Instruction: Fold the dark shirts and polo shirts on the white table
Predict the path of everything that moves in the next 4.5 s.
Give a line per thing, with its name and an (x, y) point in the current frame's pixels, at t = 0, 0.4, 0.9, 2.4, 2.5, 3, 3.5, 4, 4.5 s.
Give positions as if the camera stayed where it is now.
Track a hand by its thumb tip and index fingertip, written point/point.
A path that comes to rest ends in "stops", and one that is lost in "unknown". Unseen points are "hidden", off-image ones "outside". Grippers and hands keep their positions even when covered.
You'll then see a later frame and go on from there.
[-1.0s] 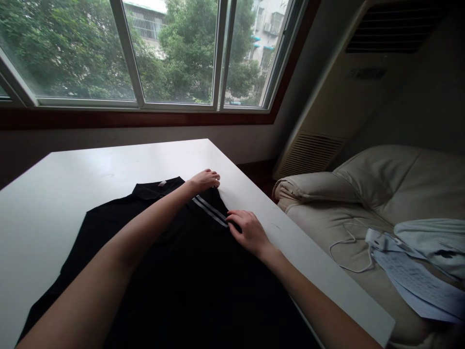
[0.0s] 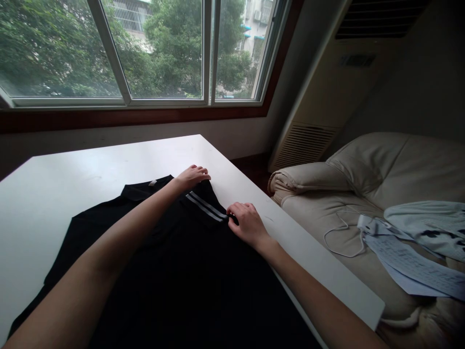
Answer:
black polo shirt: (173, 271) (175, 270) (175, 270) (164, 301) (165, 297) (168, 283) (165, 283) (165, 281) (160, 285)
left hand: (201, 178)/(210, 180) (205, 178)/(207, 182) (207, 179)/(211, 176) (112, 228)/(103, 214) (141, 228)/(136, 211) (251, 243)/(237, 218) (244, 235)/(230, 219) (245, 236)/(231, 218) (246, 235)/(238, 210)
right hand: (231, 217)/(228, 217) (233, 216)/(231, 217) (233, 216)/(226, 213) (211, 214)/(205, 209) (206, 204)/(202, 200) (207, 183)/(205, 183) (211, 181)/(208, 181) (212, 178)/(209, 179) (186, 192)/(186, 183)

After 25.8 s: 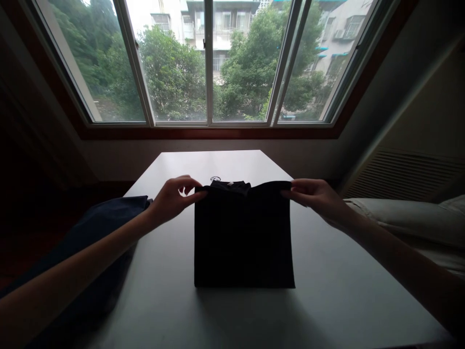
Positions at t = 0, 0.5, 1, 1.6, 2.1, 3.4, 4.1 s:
black polo shirt: (243, 240) (237, 227) (237, 225) (236, 224) (234, 222) (236, 220) (323, 230)
left hand: (206, 193)/(202, 193) (213, 181)/(211, 179) (210, 182)/(209, 183) (202, 173)/(203, 168) (220, 209)/(222, 198) (230, 215)/(230, 204) (311, 244)/(303, 222)
right hand: (284, 191)/(286, 194) (251, 181)/(253, 179) (245, 182)/(250, 182) (252, 181)/(254, 178) (257, 198)/(260, 204) (253, 201)/(255, 206) unknown

